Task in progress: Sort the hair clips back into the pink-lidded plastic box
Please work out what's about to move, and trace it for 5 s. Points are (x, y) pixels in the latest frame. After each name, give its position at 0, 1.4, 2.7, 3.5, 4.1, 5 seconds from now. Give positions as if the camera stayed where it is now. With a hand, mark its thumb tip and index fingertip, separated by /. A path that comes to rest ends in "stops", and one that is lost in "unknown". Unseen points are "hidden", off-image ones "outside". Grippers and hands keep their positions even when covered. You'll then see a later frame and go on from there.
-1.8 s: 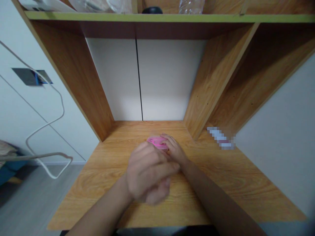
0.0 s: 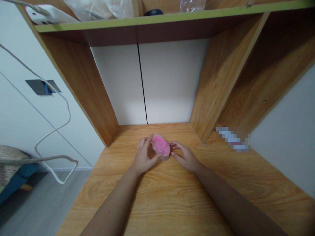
clear plastic box with hinged lid and pink handle: (161, 147) (163, 153) (161, 154) (161, 154) (163, 157) (165, 155)
pink oval insert tray: (160, 145) (162, 149) (160, 150) (160, 150) (162, 152) (165, 152)
left hand: (160, 154)/(156, 138) (165, 162)/(158, 141) (166, 163)/(159, 148) (167, 164)/(159, 148) (169, 167)/(161, 149) (166, 164)/(150, 134)
right hand: (172, 154)/(168, 144) (167, 160)/(165, 147) (168, 156)/(165, 157) (167, 158)/(165, 153) (170, 156)/(165, 154) (177, 147)/(170, 139)

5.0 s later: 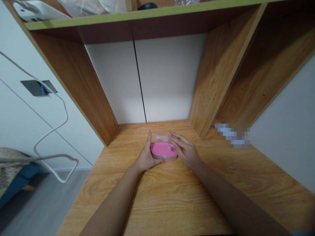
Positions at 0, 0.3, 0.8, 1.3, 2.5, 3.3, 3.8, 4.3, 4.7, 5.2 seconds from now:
left hand: (165, 162)/(148, 132) (164, 161)/(152, 134) (164, 161)/(158, 141) (164, 163)/(157, 143) (165, 163)/(158, 143) (165, 162)/(158, 142) stops
right hand: (175, 144)/(169, 136) (176, 141)/(174, 129) (173, 144)/(172, 135) (175, 145)/(170, 139) (174, 145)/(169, 145) (170, 153)/(167, 141) (169, 155)/(169, 144) (169, 155)/(167, 142) (167, 156)/(168, 143) (168, 155)/(168, 141)

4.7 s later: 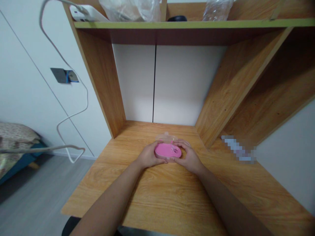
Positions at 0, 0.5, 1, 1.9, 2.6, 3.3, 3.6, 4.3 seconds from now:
clear plastic box with hinged lid and pink handle: (168, 153) (167, 153) (167, 153) (165, 149) (159, 143) stops
pink oval insert tray: (168, 151) (168, 149) (168, 149) (177, 142) (176, 144) (172, 143) (173, 143) (186, 137)
bunch of small metal ring clips: (175, 149) (175, 148) (176, 149) (184, 143) (178, 148) (173, 151) stops
black hair clip: hidden hidden hidden (167, 149) (161, 143) stops
silver hair clip: hidden hidden hidden (165, 150) (159, 144) stops
left hand: (168, 164)/(164, 142) (168, 163)/(163, 141) (168, 163)/(162, 142) (165, 157)/(160, 139) (161, 151)/(154, 136) stops
right hand: (171, 158)/(173, 145) (172, 157)/(174, 143) (179, 147)/(175, 143) (187, 141)/(189, 140) (185, 144)/(185, 141) (179, 149)/(177, 143) (181, 147)/(180, 143) (193, 143)/(197, 142)

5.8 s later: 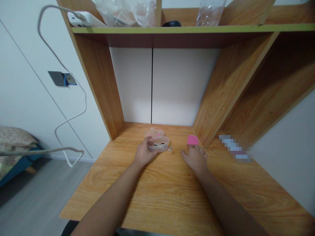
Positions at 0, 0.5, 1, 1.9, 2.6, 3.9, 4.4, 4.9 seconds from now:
clear plastic box with hinged lid and pink handle: (158, 144) (157, 140) (161, 143) (163, 145) (161, 144) (164, 147) stops
black hair clip: (159, 144) (157, 141) (159, 142) (161, 143) hidden hidden hidden (163, 156)
left hand: (159, 151)/(152, 138) (154, 148)/(151, 134) (155, 149)/(158, 135) (158, 148)/(159, 136) (155, 144)/(157, 138) (157, 146)/(159, 142) (159, 152)/(160, 142) (160, 155)/(161, 143)
right hand: (184, 151)/(188, 145) (180, 150)/(180, 145) (180, 150)/(178, 145) (174, 153)/(173, 142) (173, 156)/(169, 145) (173, 154)/(168, 147) (174, 153)/(171, 145) (174, 154)/(170, 143)

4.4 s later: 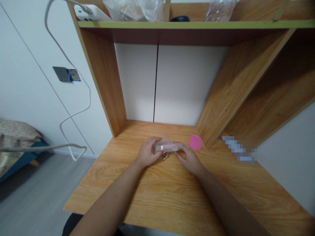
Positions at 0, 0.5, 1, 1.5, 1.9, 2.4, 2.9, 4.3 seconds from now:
clear plastic box with hinged lid and pink handle: (166, 146) (165, 148) (165, 147) (167, 147) (167, 146) (167, 151) (161, 142) (157, 140)
left hand: (162, 150)/(163, 140) (162, 153)/(164, 141) (162, 152)/(164, 140) (162, 152)/(164, 140) (161, 149)/(162, 139) (162, 151)/(163, 139) (153, 139)/(155, 137) (148, 137)/(150, 137)
right hand: (176, 152)/(173, 144) (176, 153)/(173, 142) (176, 153)/(173, 141) (178, 153)/(174, 140) (177, 151)/(174, 141) (178, 149)/(176, 144) (177, 150)/(174, 144) (170, 158)/(167, 156)

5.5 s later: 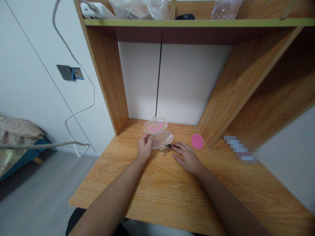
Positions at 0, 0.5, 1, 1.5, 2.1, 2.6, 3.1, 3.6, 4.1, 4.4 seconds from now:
clear plastic box with hinged lid and pink handle: (161, 139) (161, 139) (165, 145) (166, 150) (153, 132) (155, 134) (157, 136) (158, 140) stops
black hair clip: (174, 146) (172, 146) (182, 142) stops
silver hair clip: (166, 147) (165, 146) hidden hidden (163, 147) (167, 148) (167, 145) (171, 154) (169, 156) (168, 155)
left hand: (153, 136)/(155, 137) (153, 136)/(155, 137) (157, 140)/(159, 143) (157, 144)/(160, 146) (146, 133)/(149, 132) (148, 133)/(150, 132) (149, 134)/(152, 134) (148, 136)/(152, 137) (151, 138)/(154, 139) (152, 138)/(154, 139)
right hand: (174, 155)/(171, 147) (169, 165)/(162, 159) (175, 156)/(171, 148) (179, 152)/(173, 144) (165, 161)/(163, 146) (169, 155)/(167, 147) (169, 156)/(167, 148) (171, 157)/(169, 150) (172, 156)/(171, 156) (169, 156)/(167, 156)

